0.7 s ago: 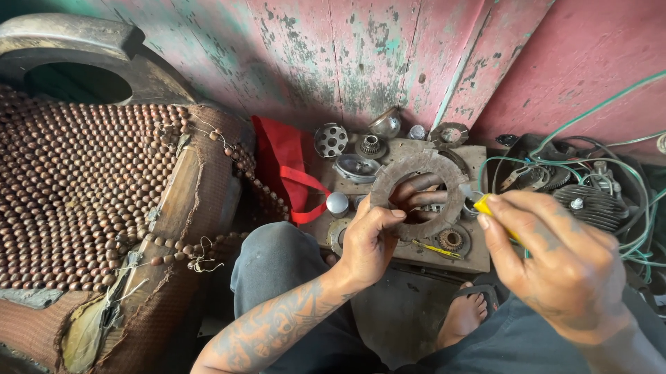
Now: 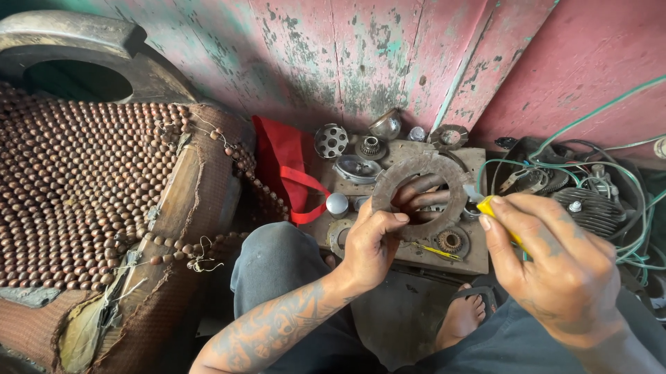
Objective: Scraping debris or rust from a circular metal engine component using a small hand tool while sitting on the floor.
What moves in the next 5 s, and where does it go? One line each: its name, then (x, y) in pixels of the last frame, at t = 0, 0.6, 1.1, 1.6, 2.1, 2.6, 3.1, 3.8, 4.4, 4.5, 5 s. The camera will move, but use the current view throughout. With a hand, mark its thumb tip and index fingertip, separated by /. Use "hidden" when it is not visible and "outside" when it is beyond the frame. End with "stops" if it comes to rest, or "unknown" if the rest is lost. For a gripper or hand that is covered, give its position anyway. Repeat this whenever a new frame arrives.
rusty metal ring plate: (419, 196) (425, 202) (439, 217) (446, 224) stops
yellow utility knife: (492, 212) (484, 213) (497, 209) (484, 216) (466, 227) (470, 223) (485, 223) (477, 224) (484, 221) (465, 231) (468, 229)
left hand: (403, 219)/(423, 180) (406, 221)/(428, 191) (418, 234)/(445, 213) (426, 241)/(457, 208) (430, 243)/(456, 223) (431, 245)/(452, 229) (431, 246)/(453, 228) (432, 245)/(449, 234) (431, 244)/(452, 226) stops
right hand: (488, 210)/(493, 201) (484, 213)/(489, 203) (488, 211)/(496, 204) (481, 221)/(486, 211) (468, 230)/(472, 219) (470, 229)/(472, 214) (468, 227)/(473, 213) (473, 227)/(475, 214) (469, 227)/(475, 216) (464, 231)/(468, 218) (466, 229)/(471, 218)

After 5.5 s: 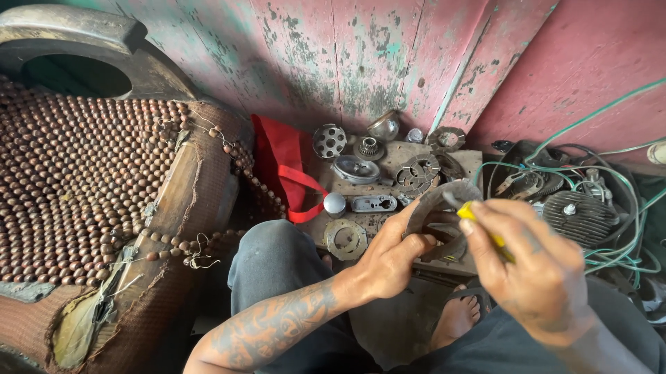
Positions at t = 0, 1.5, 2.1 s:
rusty metal ring plate: (444, 220) (450, 221) (457, 240)
yellow utility knife: (476, 219) (466, 225) (564, 182)
left hand: (429, 240)/(455, 207) (439, 244)/(455, 183) (436, 251)/(457, 218)
right hand: (468, 222)/(470, 211) (466, 225)/(471, 214) (559, 188)/(563, 169)

